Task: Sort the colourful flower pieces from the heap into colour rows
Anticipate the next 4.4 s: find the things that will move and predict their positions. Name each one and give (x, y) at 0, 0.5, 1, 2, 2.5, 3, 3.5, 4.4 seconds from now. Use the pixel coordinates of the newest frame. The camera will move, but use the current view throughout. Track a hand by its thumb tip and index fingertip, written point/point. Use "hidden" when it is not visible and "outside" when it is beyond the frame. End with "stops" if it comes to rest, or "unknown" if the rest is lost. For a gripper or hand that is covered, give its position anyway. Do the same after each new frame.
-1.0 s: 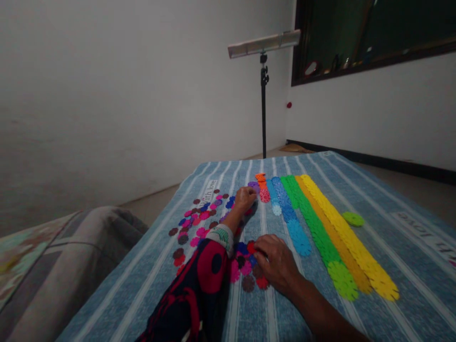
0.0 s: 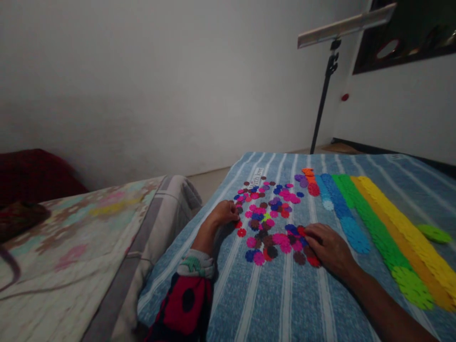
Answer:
red flower piece: (242, 233) (242, 233) (242, 233) (242, 233) (251, 237) hidden hidden hidden
red flower piece: (285, 214) (285, 214) (285, 214) (285, 214) (285, 214) (285, 214) (285, 212) (293, 202)
left hand: (237, 219)/(235, 219) (238, 226)/(235, 225) (242, 227)/(232, 223) (245, 238)/(237, 230) (253, 240)/(247, 234) (282, 218)/(280, 217) (281, 214)/(282, 213) (291, 205)/(289, 202)

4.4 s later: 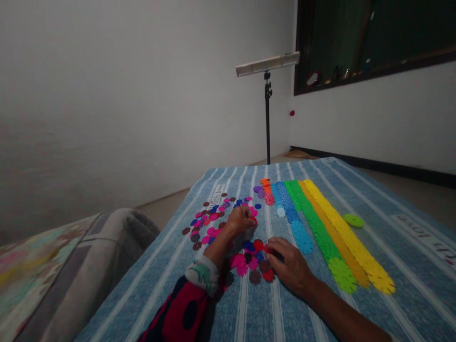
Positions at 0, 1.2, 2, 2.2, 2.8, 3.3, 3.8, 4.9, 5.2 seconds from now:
left hand: (252, 223)/(250, 221) (271, 203)/(266, 199) (264, 206)/(263, 201) unknown

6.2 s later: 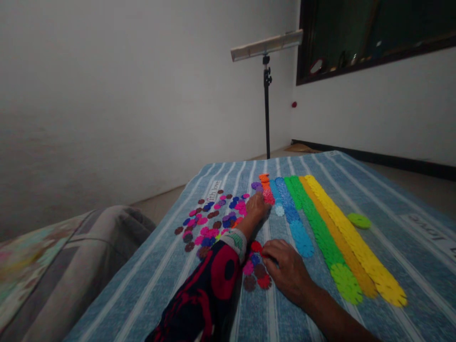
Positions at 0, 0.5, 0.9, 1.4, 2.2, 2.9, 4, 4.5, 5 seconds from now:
left hand: (268, 205)/(263, 201) (265, 206)/(261, 200) (249, 206)/(248, 204) unknown
right hand: (267, 259)/(261, 261) (267, 259)/(261, 262) (267, 259)/(261, 263) (268, 261)/(263, 265) (270, 267)/(264, 266) (270, 268)/(265, 267) (272, 261)/(267, 261) (273, 258)/(268, 259) (273, 256)/(269, 257)

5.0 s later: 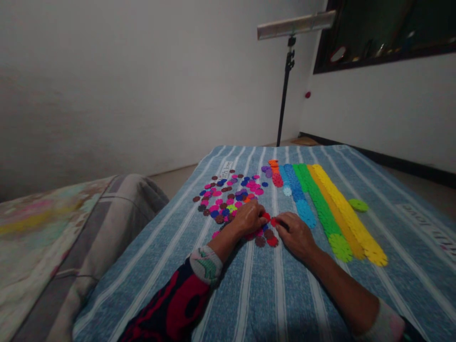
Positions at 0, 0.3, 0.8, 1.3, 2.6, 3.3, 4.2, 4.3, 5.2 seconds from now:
red flower piece: (266, 217) (265, 217) (272, 220) (274, 220) (273, 222) (276, 182) (279, 185) stops
red flower piece: (274, 222) (273, 221) (277, 222) (276, 221) (274, 223) (277, 184) (279, 187) stops
left hand: (265, 219)/(262, 219) (263, 219)/(261, 220) (272, 222)/(267, 226) (272, 222)/(270, 226) (271, 222)/(271, 229) (272, 184)/(275, 187) (267, 188)/(267, 190) (263, 193)/(262, 196) (224, 230)/(221, 231)
right hand: (277, 224)/(273, 225) (277, 225)/(272, 225) (283, 222)/(275, 222) (281, 223)/(276, 225) (278, 223)/(274, 226) (279, 225)/(271, 224) (279, 225)/(272, 226) (280, 225)/(273, 226) (274, 243)/(276, 239)

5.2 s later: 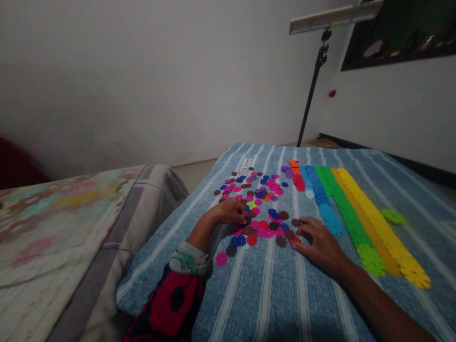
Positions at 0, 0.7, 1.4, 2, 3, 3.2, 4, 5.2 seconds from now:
red flower piece: (295, 241) (298, 234) (302, 229) stops
left hand: (244, 223)/(241, 224) (250, 242)/(251, 239) (251, 245)/(253, 244) (253, 246)/(253, 242) (262, 229)/(262, 228) (261, 230)/(262, 228) (260, 230)/(262, 227) (264, 224)/(267, 226)
right hand: (294, 243)/(296, 238) (297, 236)/(303, 238) (301, 228)/(298, 233) stops

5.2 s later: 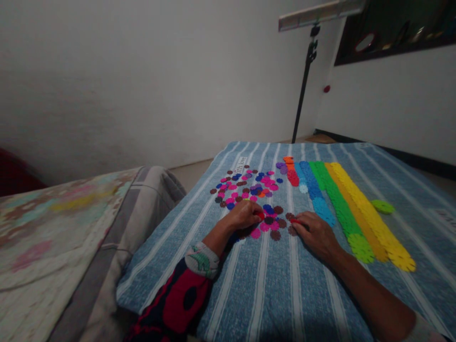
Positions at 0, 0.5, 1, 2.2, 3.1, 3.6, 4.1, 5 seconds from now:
red flower piece: (294, 221) (293, 218) (287, 222) (283, 228) (281, 227) (282, 208) (284, 192) (293, 181)
red flower piece: hidden (265, 211) (281, 221) (281, 228) (280, 227) (282, 208) (283, 192) (293, 181)
red flower piece: (261, 217) (266, 211) (282, 221) (282, 227) (281, 226) (282, 207) (284, 192) (294, 181)
left hand: (259, 220)/(262, 221) (268, 215)/(267, 211) (286, 230)/(284, 225) (286, 233)/(283, 231) (286, 232)/(283, 230) (284, 230)/(283, 229) (284, 195)/(282, 196) (288, 183)/(291, 182)
right hand: (294, 223)/(293, 229) (295, 220)/(290, 223) (291, 223)/(285, 227) (282, 234)/(278, 227) (284, 232)/(276, 225) (281, 231)/(272, 219) (305, 228)/(300, 222) (304, 229)/(299, 233)

